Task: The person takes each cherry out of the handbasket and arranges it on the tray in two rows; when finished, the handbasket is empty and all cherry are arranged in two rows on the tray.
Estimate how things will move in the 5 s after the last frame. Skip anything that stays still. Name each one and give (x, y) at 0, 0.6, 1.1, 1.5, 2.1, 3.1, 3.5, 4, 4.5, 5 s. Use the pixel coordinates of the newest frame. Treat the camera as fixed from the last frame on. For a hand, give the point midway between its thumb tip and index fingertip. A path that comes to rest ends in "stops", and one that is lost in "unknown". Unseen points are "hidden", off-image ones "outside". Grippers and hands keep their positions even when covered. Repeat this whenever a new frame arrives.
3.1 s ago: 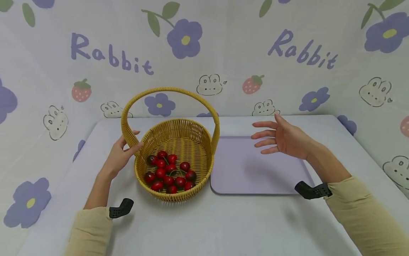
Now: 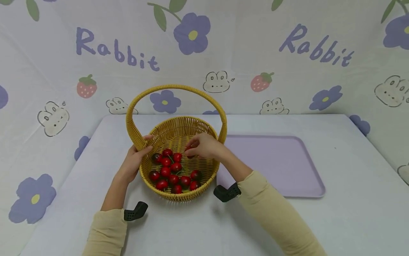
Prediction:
red cherry: (190, 152) (206, 160) (232, 157) (230, 151) stops
right hand: (191, 149) (206, 158) (232, 154) (231, 147) (228, 145) (233, 141) (237, 142) (231, 153) (206, 160) (193, 163)

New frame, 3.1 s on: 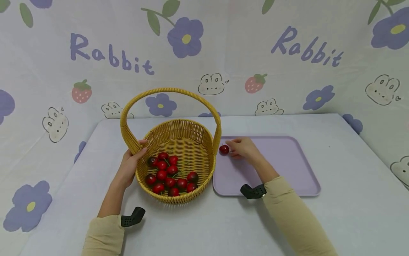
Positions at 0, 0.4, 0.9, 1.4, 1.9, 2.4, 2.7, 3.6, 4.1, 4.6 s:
dark red cherry: (192, 177) (192, 177) (192, 177) (192, 177) (192, 177) (192, 177) (194, 177) (188, 167) (186, 167) (190, 168)
right hand: (229, 142) (233, 143) (227, 154) (202, 161) (189, 165) (191, 168) (191, 167) (191, 166) (189, 164) (194, 165)

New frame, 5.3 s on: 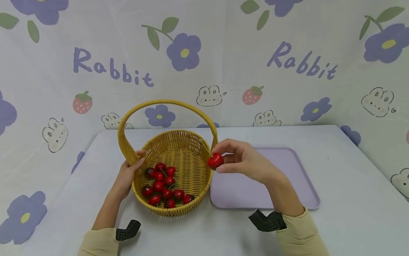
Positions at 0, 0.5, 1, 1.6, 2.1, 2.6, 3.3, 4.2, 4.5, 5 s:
dark red cherry: (215, 161) (236, 140) (237, 148) (233, 160) stops
right hand: (218, 160) (237, 138) (237, 146) (234, 155) (232, 157) (233, 155) (243, 140) (205, 168) (192, 179) (186, 191)

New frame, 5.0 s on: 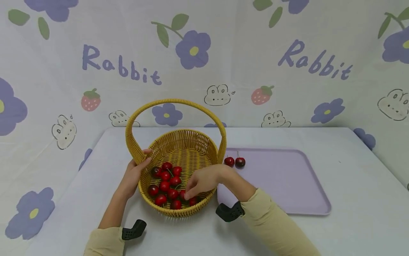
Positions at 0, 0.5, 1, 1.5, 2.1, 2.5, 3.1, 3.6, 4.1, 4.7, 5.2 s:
dark red cherry: (194, 201) (190, 201) (185, 187) (184, 181) (201, 175) (220, 168) (236, 156) (243, 152) (248, 152) (251, 159) (250, 162)
right hand: (193, 192) (192, 197) (188, 181) (189, 177) (204, 171) (221, 165) (236, 154) (243, 149) (248, 150) (250, 155) (249, 158)

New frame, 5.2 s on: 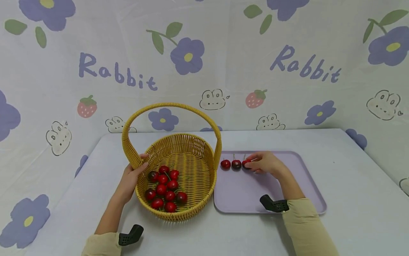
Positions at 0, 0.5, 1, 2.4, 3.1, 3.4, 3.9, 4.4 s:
right hand: (245, 160) (245, 160) (246, 159) (244, 145) (214, 169) (198, 175) (185, 181) (184, 182)

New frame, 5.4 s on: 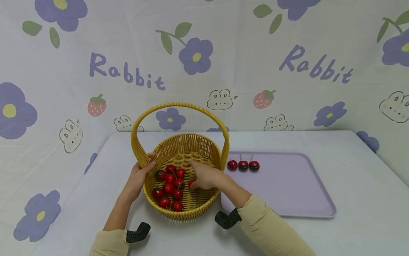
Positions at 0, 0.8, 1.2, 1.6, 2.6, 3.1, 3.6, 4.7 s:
dark red cherry: (193, 184) (195, 174) (201, 174) (218, 176) (258, 155) (263, 157) (265, 162) (264, 165)
right hand: (193, 171) (197, 170) (202, 170) (218, 171) (255, 153) (262, 152) (263, 156) (261, 159)

